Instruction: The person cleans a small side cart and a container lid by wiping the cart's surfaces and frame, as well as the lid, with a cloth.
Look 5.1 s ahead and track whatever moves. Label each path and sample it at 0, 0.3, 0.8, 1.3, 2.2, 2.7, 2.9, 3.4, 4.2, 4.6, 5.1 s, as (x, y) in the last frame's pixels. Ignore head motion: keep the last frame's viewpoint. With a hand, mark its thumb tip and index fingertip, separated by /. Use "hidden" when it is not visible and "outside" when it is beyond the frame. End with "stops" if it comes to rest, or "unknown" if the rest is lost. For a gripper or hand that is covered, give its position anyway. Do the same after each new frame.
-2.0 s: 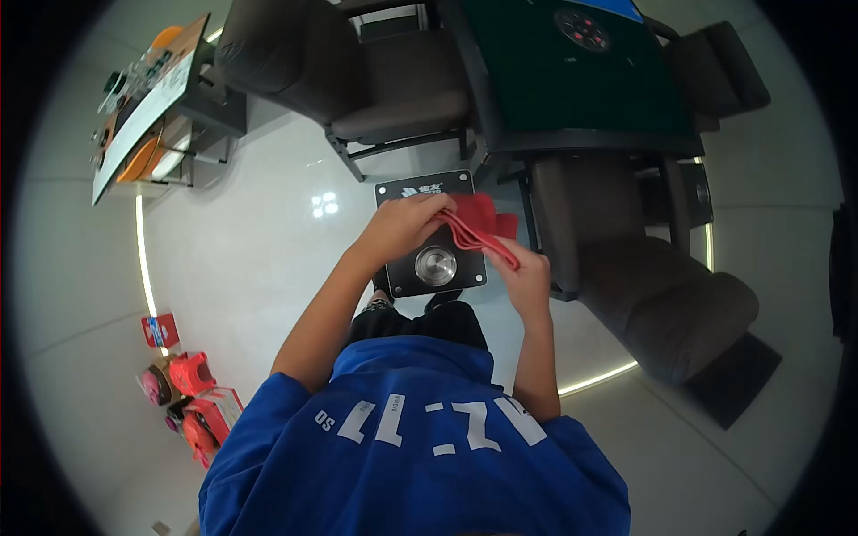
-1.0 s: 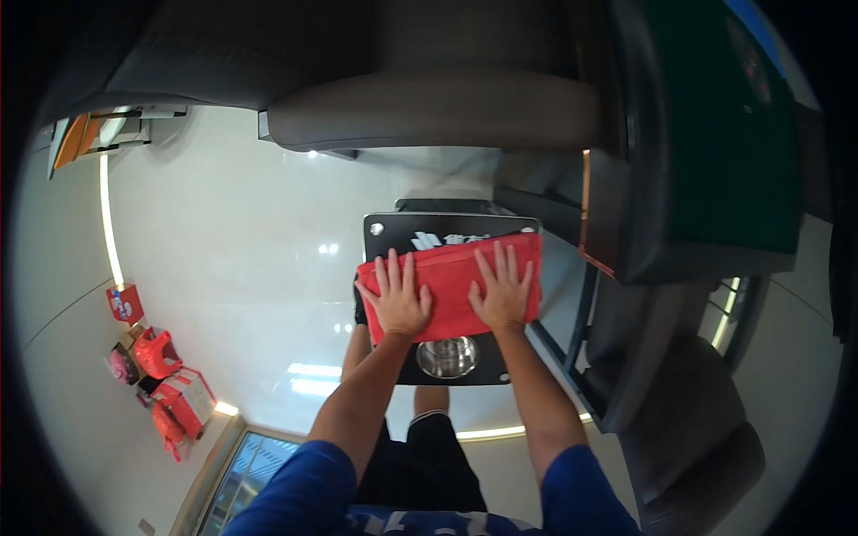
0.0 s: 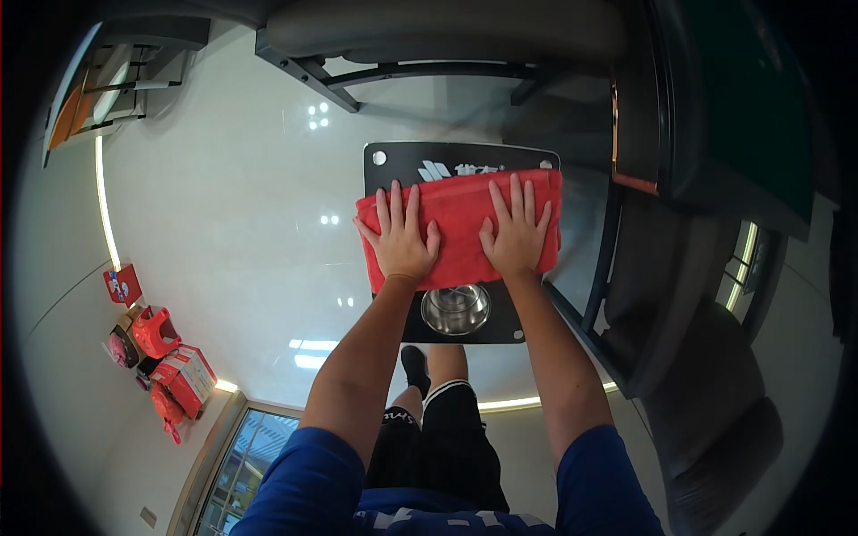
red cloth: (459, 230) (453, 260) (457, 242) (461, 236) (457, 278) (486, 214) (522, 230) (493, 269) (440, 295) (445, 345) (459, 293)
black side cart with steel cup holder: (460, 244) (460, 244) (460, 244) (460, 244) (460, 244) (468, 258) (467, 259) (456, 263) (452, 262) (453, 267) (449, 259)
left hand: (430, 223)/(414, 188) (430, 228)/(415, 193) (431, 224)/(417, 187) (434, 229)/(420, 193) (466, 281)/(450, 234) (481, 214)/(473, 161) (524, 236)/(524, 185) (496, 275)/(506, 235) (422, 287)/(415, 260) (415, 333)/(411, 309) (446, 286)/(445, 248)
right hand: (489, 221)/(494, 184) (477, 250)/(492, 219) (479, 233)/(486, 192) (479, 222)/(471, 185) (517, 292)/(551, 282) (520, 299)/(552, 288) (518, 299)/(550, 289) (512, 303)/(540, 288) (516, 299)/(540, 283) (520, 300)/(536, 285) (524, 293)/(537, 276)

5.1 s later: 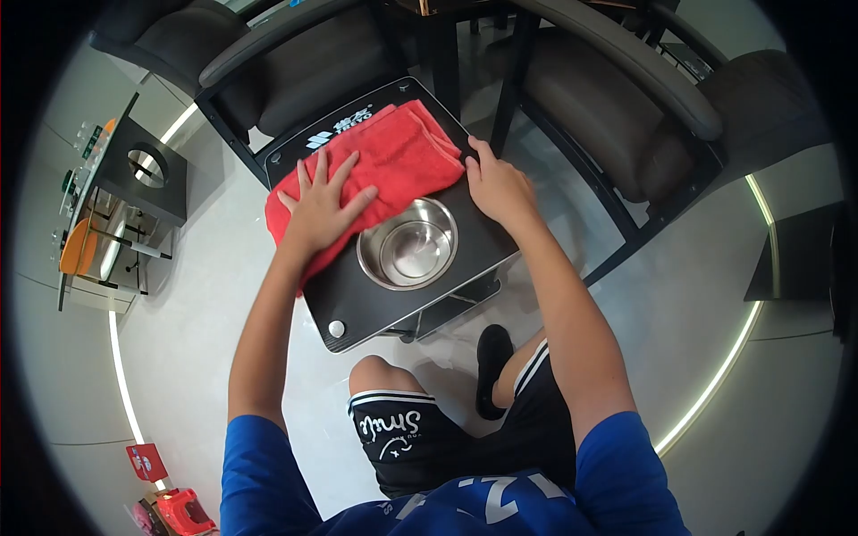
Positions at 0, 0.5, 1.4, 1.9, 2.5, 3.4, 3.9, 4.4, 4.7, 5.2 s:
red cloth: (375, 172) (412, 161) (414, 221) (427, 324) (465, 365) (451, 381) (524, 352) (462, 337) (453, 326) (463, 301)
left hand: (373, 197)/(350, 157) (459, 186)/(426, 124) (358, 287)/(373, 244) (387, 394)/(399, 365) (433, 392)/(428, 366) (446, 378)/(442, 355) (509, 394)/(507, 361) (467, 405)/(456, 371) (464, 369)/(450, 338) (581, 422)/(593, 426)
right hand: (474, 161)/(477, 143) (512, 132)/(478, 144) (510, 204)/(504, 177) (531, 307)/(526, 283) (498, 333)/(489, 321) (520, 411)/(513, 393) (505, 348)/(505, 329) (447, 340)/(442, 321) (442, 302)/(422, 304) (454, 279)/(430, 280)

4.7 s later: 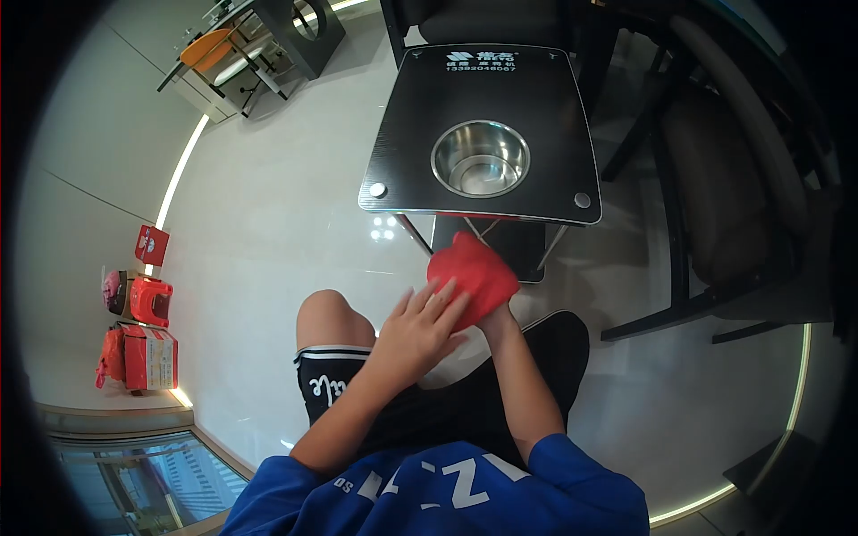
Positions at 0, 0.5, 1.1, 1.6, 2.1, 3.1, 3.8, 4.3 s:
red cloth: (473, 279) (502, 269) (518, 260) (510, 261) (515, 263) (528, 244) (567, 182) (501, 223)
black side cart with steel cup holder: (481, 127) (481, 127) (481, 127) (486, 133) (489, 133) (522, 85) (471, 72) (461, 87)
left hand: (451, 326)/(459, 282) (509, 460)/(518, 477) (499, 341)/(498, 337) (422, 223)/(421, 218) (424, 215)/(426, 233) (445, 141)/(448, 149) (436, 106)/(436, 124) (429, 121)/(420, 135)
right hand: (480, 252)/(460, 243) (507, 241)/(484, 228) (532, 239)/(508, 225) (527, 229)/(504, 214) (515, 257)/(512, 237) (505, 234)/(507, 217) (529, 181)/(540, 163) (490, 243)/(492, 233)

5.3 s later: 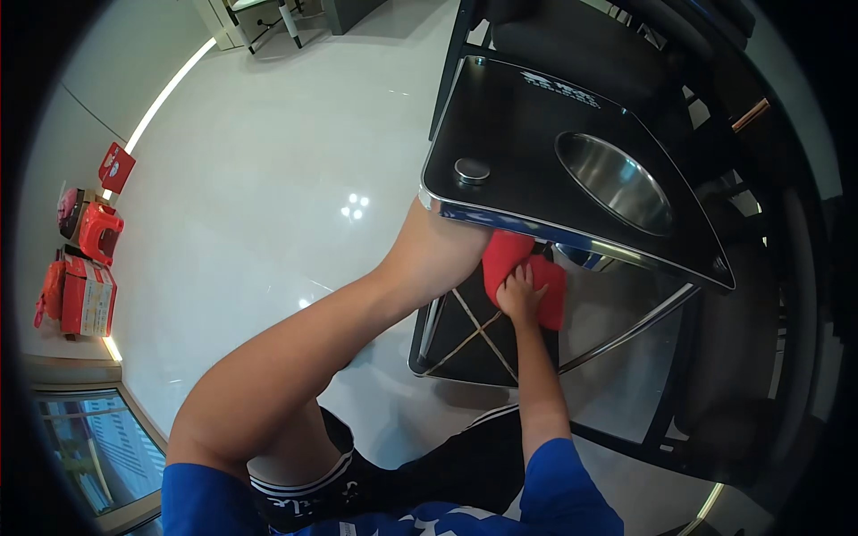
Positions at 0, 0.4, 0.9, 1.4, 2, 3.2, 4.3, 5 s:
red cloth: (523, 272) (478, 335) (498, 304) (520, 370) hidden (490, 365) (554, 357) (498, 332)
black side cart with steel cup holder: (570, 161) (587, 150) (584, 202) (588, 235) (561, 260) (533, 208) (517, 205) (508, 221)
left hand: (485, 217)/(486, 222) (497, 198)/(486, 221) (481, 260)/(492, 251) (476, 336)/(489, 319) (427, 373)/(445, 338) (426, 135)/(430, 169) (427, 129)/(394, 141) (420, 129)/(400, 146)
right hand: (502, 284)/(508, 278) (463, 363)/(464, 349) (479, 301)/(484, 283) (479, 327)/(493, 312) (474, 342)/(477, 330) (537, 356)/(515, 347) (555, 346)/(587, 328) (505, 333)/(519, 321)

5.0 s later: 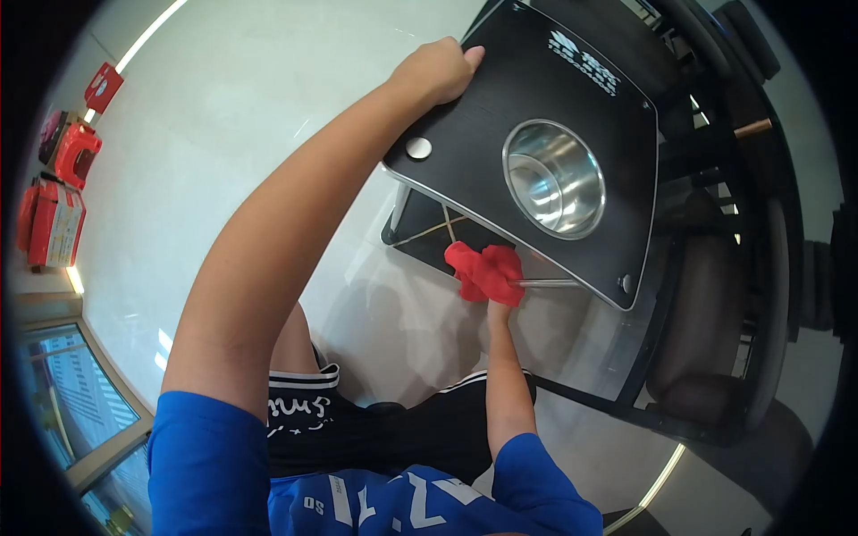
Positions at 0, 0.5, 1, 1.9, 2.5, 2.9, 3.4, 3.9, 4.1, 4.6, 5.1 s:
red cloth: (485, 272) (544, 288) (497, 285) (451, 270) (368, 202) (415, 394) (536, 299) (556, 287) (545, 286) (516, 285) (517, 287)
black side cart with steel cup holder: (539, 150) (540, 149) (549, 141) (557, 140) (560, 144) (548, 248) (542, 151) (539, 140) (539, 141) (556, 150) (556, 150)
left hand: (481, 52)/(450, 65) (483, 52)/(449, 61) (478, 54)/(448, 63) (473, 50)/(445, 62) (462, 38)/(435, 39) (484, 59)/(456, 66) (396, 86)/(385, 106) (410, 87)/(385, 111) (412, 88)/(389, 97) (503, 486)/(534, 474) outside
right hand: (492, 274)/(506, 264) (561, 269)/(585, 263) (504, 280)/(518, 272) (429, 255)/(442, 240) (389, 191)/(396, 176) (451, 384)/(458, 365) (574, 292)/(594, 285) (595, 272)/(612, 271) (565, 266)/(588, 267) (515, 263)/(512, 273) (513, 267)/(509, 279)

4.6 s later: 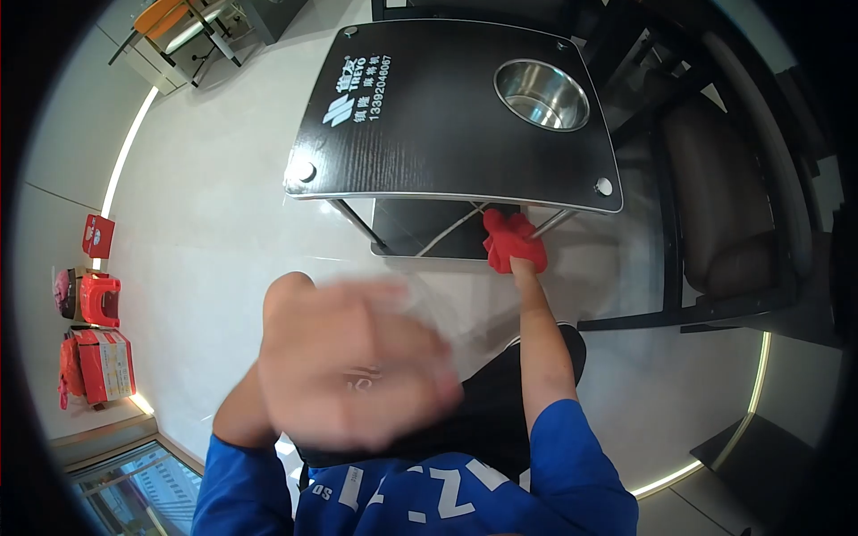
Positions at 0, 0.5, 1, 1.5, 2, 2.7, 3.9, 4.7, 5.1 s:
red cloth: (512, 241) (514, 243) (539, 227) (517, 245) (516, 237) (536, 226) (517, 253) (554, 227) (528, 243)
left hand: (428, 383)/(438, 359) (564, 501)/(625, 503) (570, 520)/(594, 521) (359, 105)/(359, 65) (357, 111)/(349, 91) (437, 478)/(482, 465) outside outside (373, 393)/(393, 380)
right hand: (501, 222)/(506, 232) (499, 226)/(504, 239) (551, 201)/(571, 180) (512, 225)/(518, 231) (520, 226)/(525, 225) (545, 205)/(548, 201) (502, 232)/(505, 244) (550, 202)/(562, 194) (526, 227)/(525, 223)

